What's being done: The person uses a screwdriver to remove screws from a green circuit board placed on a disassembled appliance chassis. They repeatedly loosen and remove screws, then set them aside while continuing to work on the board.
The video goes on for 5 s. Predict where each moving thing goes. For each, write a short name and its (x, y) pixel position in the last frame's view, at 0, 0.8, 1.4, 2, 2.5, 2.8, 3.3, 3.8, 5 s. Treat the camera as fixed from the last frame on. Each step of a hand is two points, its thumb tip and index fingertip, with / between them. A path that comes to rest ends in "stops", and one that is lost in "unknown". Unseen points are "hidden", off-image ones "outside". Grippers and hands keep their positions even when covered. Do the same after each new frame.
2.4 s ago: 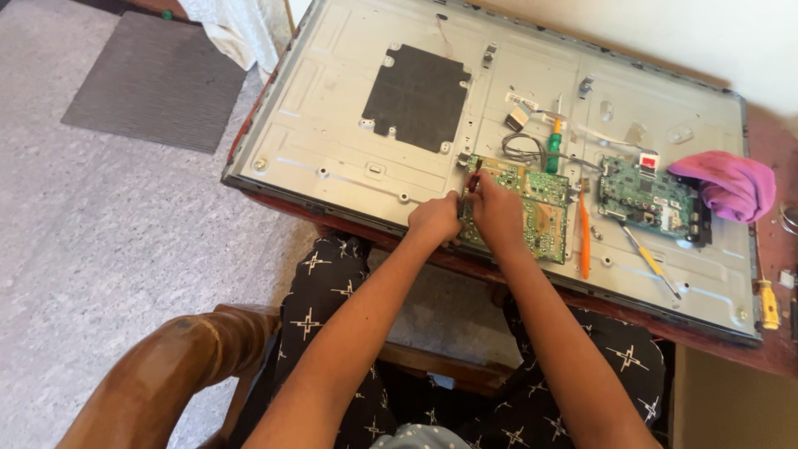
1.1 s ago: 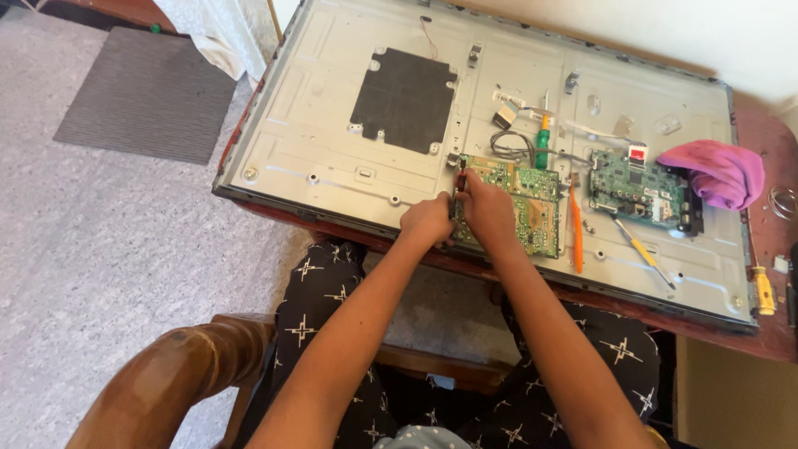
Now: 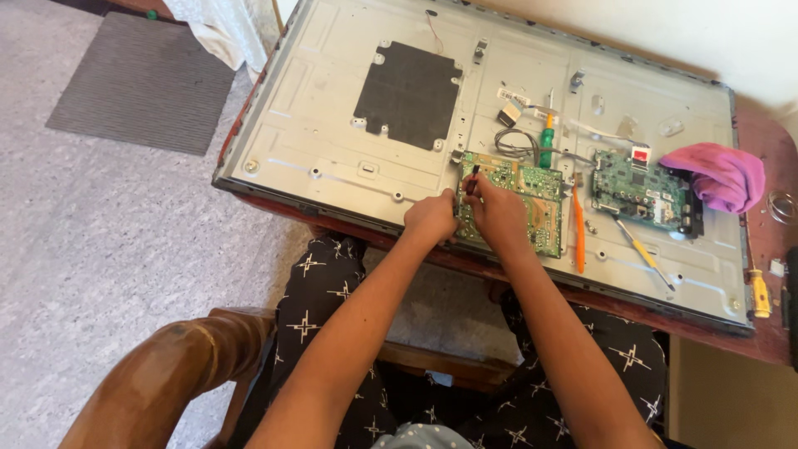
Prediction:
small red and black screwdriver: (471, 183) (502, 186) (519, 214) (457, 169) (454, 167) (456, 168) (456, 168) (458, 168) (497, 190)
orange toothbrush: (580, 224) (580, 224) (580, 224) (577, 217) (533, 207) (490, 268) (482, 249) (507, 247) (566, 209)
left hand: (454, 221)/(451, 206) (457, 221)/(453, 206) (511, 227)/(517, 202) (460, 158)/(456, 158) (459, 154)/(456, 153) (459, 155)/(457, 154) (460, 154)/(457, 154) (461, 156)/(458, 157) (494, 206)/(496, 192)
right hand: (468, 198)/(471, 188) (492, 201)/(497, 190) (508, 245)/(507, 232) (574, 245)/(588, 214) (550, 234)/(541, 207) (549, 271)/(516, 260) (534, 257)/(505, 245) (564, 265)/(531, 243) (547, 220)/(549, 201)

